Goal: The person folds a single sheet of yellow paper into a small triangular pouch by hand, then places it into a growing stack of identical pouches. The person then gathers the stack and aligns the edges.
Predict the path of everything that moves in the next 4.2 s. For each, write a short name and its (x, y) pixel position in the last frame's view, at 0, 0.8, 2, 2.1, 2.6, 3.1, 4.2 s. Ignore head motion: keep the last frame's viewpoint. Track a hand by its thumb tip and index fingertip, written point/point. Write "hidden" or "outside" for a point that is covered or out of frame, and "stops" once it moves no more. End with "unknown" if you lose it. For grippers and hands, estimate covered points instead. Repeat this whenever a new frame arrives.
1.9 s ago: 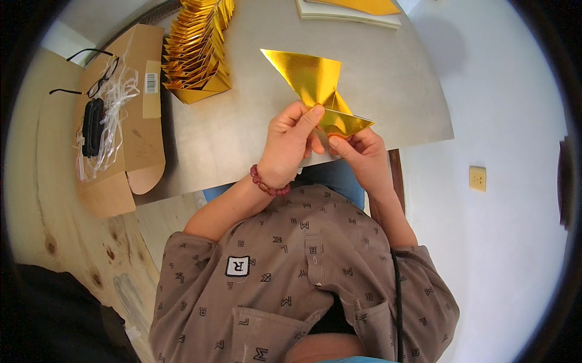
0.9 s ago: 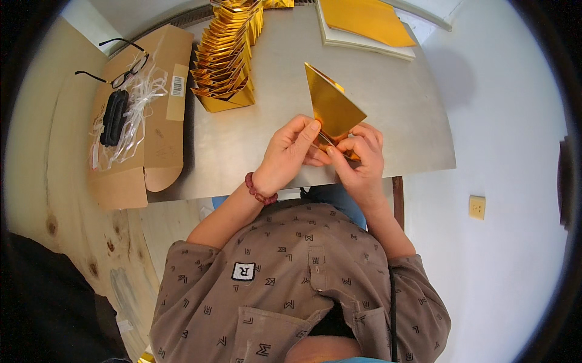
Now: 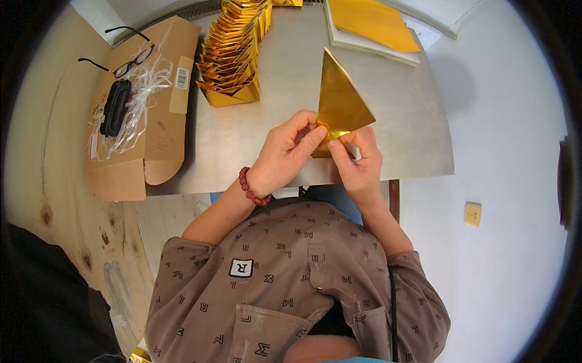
folded gold paper pouch: (338, 109) (349, 144) (319, 146) (316, 142) (317, 152) (316, 137) (319, 118)
left hand: (323, 133)/(322, 130) (318, 158)/(320, 149) (301, 125)/(311, 143) (299, 126)/(309, 141) (312, 126)/(320, 128) (307, 132)/(313, 137) (310, 151)/(309, 147)
right hand: (331, 144)/(338, 144) (372, 128)/(371, 111) (333, 153)/(331, 132) (346, 144)/(348, 116) (323, 149)/(323, 154) (324, 151)/(323, 152) (335, 152)/(332, 142)

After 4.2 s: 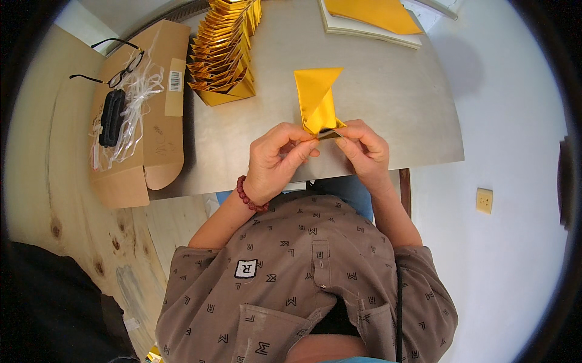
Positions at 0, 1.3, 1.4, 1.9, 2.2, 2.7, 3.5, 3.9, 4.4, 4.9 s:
folded gold paper pouch: (318, 109) (307, 117) (306, 118) stops
right hand: (337, 143)/(333, 132) (332, 135)/(331, 123) (330, 135)/(330, 125) (329, 132)/(330, 127) (331, 131)/(332, 127) (331, 130)/(332, 128) (331, 128)/(332, 127) (332, 128)/(333, 128) (336, 128)/(333, 127) (340, 128)/(332, 128)

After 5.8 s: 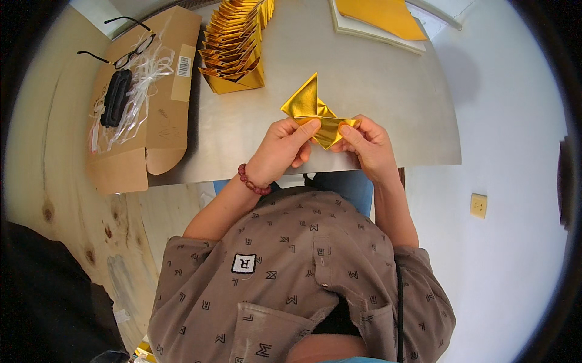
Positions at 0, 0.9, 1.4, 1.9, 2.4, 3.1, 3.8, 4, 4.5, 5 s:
left hand: (314, 121)/(316, 134) (302, 118)/(311, 117) (302, 117)/(312, 118) (302, 114)/(311, 117) (303, 117)/(311, 121) (305, 110)/(313, 111) (304, 110)/(312, 110) (311, 116)/(318, 115) (300, 97)/(316, 108) (294, 91)/(314, 99)
right hand: (342, 126)/(338, 130) (350, 124)/(339, 122) (350, 123)/(341, 121) (343, 127)/(340, 131) (350, 124)/(347, 131) (344, 129)/(338, 130) (337, 135)/(338, 131) (342, 124)/(339, 117) (335, 126)/(332, 123) (337, 126)/(337, 126)

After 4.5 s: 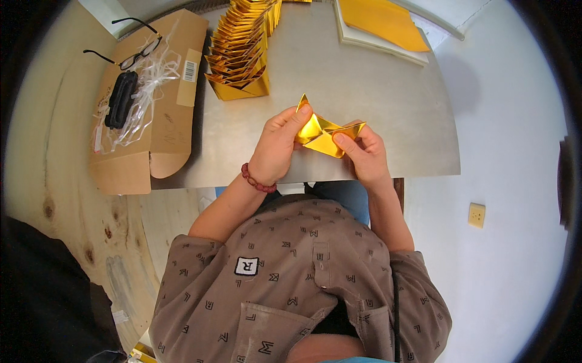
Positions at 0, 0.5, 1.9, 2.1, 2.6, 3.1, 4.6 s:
folded gold paper pouch: (326, 133) (324, 132) (320, 118) (320, 121) (320, 125) (322, 130) (310, 115)
left hand: (304, 106)/(320, 117) (298, 100)/(318, 109) (296, 113)/(312, 117) (297, 114)/(312, 118) (296, 113)/(311, 123) (303, 121)/(316, 122) (322, 145)/(314, 121)
right hand: (337, 136)/(334, 133) (339, 136)/(339, 136) (336, 136)/(344, 136) (330, 141)/(340, 141) (328, 147)/(334, 142) (327, 143)/(333, 118) (338, 126)/(336, 128)

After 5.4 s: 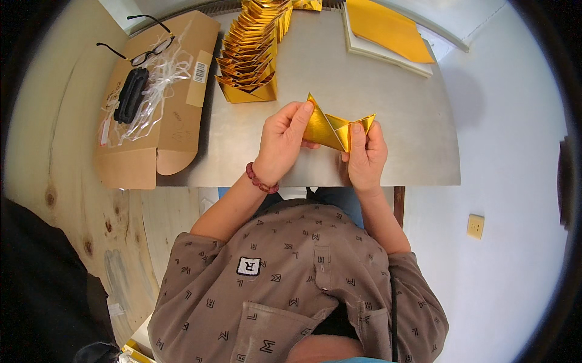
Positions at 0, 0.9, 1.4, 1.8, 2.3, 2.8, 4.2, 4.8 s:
folded gold paper pouch: (333, 128) (338, 136) (340, 135) (334, 136) (274, 131) (287, 121) (303, 128) (290, 120)
left hand: (307, 106)/(321, 114) (308, 114)/(321, 117) (310, 113)/(327, 116) (302, 113)/(321, 116) (292, 124)/(314, 131) (306, 145)/(313, 127) (319, 156)/(323, 150) (311, 145)/(314, 138)
right hand: (354, 124)/(351, 133) (363, 126)/(356, 136) (370, 124)/(361, 136) (364, 126)/(354, 134) (318, 128)/(312, 116) (317, 125)/(316, 123) (327, 125)/(343, 142) (318, 129)/(328, 139)

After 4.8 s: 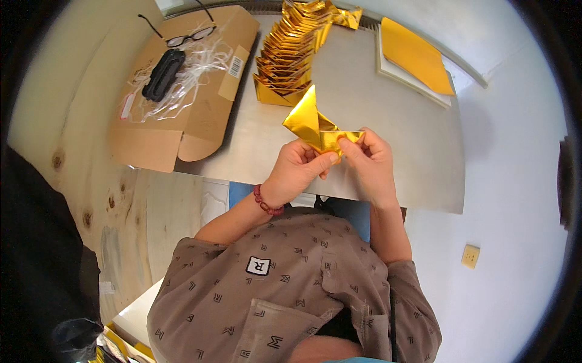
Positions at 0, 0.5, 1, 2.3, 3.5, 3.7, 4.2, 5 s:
folded gold paper pouch: (317, 129) (298, 127) (293, 103) (300, 85) (302, 90) stops
stack of gold paper pouches: (290, 54) (290, 54) (290, 54) (302, 36) (300, 40) stops
left hand: (333, 156)/(337, 150) (314, 150)/(315, 142) (278, 91)/(253, 71) (283, 49)/(259, 43) (290, 81)/(266, 61) (289, 80)/(267, 61) (288, 81)/(266, 63) (288, 80)/(270, 64)
right hand: (342, 142)/(349, 153) (319, 134)/(320, 134) (304, 101)/(319, 81) (302, 82)/(315, 61) (309, 96)/(317, 76) stops

